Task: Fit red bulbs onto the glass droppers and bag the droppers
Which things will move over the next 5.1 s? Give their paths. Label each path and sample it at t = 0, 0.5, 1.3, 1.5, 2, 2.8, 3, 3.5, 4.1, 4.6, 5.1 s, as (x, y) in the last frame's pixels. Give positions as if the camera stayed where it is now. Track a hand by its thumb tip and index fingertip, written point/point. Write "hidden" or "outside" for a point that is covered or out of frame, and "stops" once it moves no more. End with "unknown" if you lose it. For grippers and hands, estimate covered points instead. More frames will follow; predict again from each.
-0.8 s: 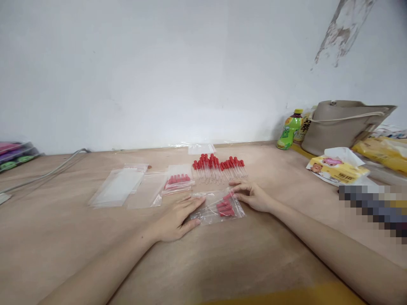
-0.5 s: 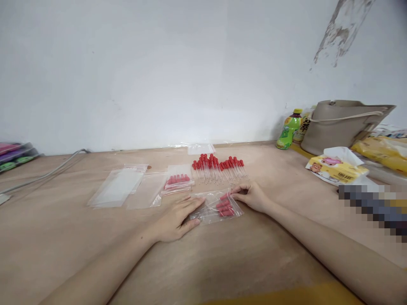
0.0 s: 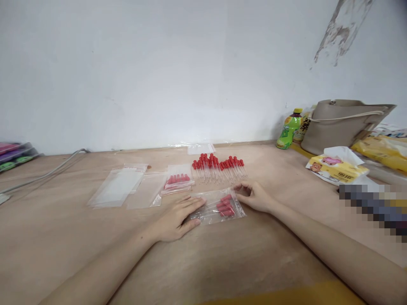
clear zip bag of droppers: (218, 207) (217, 207) (218, 207) (218, 207) (218, 207) (218, 206) (218, 206) (217, 205) (217, 205) (225, 193) (183, 174)
glass dropper with red bulb: (244, 168) (244, 168) (242, 165) (243, 165) (247, 175) (230, 195) (225, 197) (214, 196) (214, 199) (220, 187) hidden
right hand: (234, 196)/(232, 193) (228, 197)/(231, 200) (236, 161)/(239, 162) (234, 161)/(238, 164) (245, 165)/(251, 163) (239, 196)/(239, 191) (235, 196)/(235, 192) (225, 195)/(226, 197) (231, 187)/(230, 190) (236, 182)/(232, 181) (196, 169)/(195, 167)

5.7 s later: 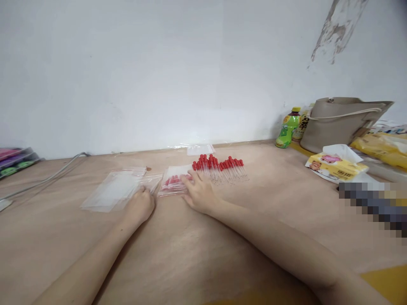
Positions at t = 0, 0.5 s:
clear zip bag of droppers: (176, 179) (168, 176)
empty clear zip bag: (146, 187) (143, 168)
left hand: (150, 195)/(151, 197) (140, 181)/(143, 173)
right hand: (183, 196)/(181, 178) (177, 194)/(167, 179)

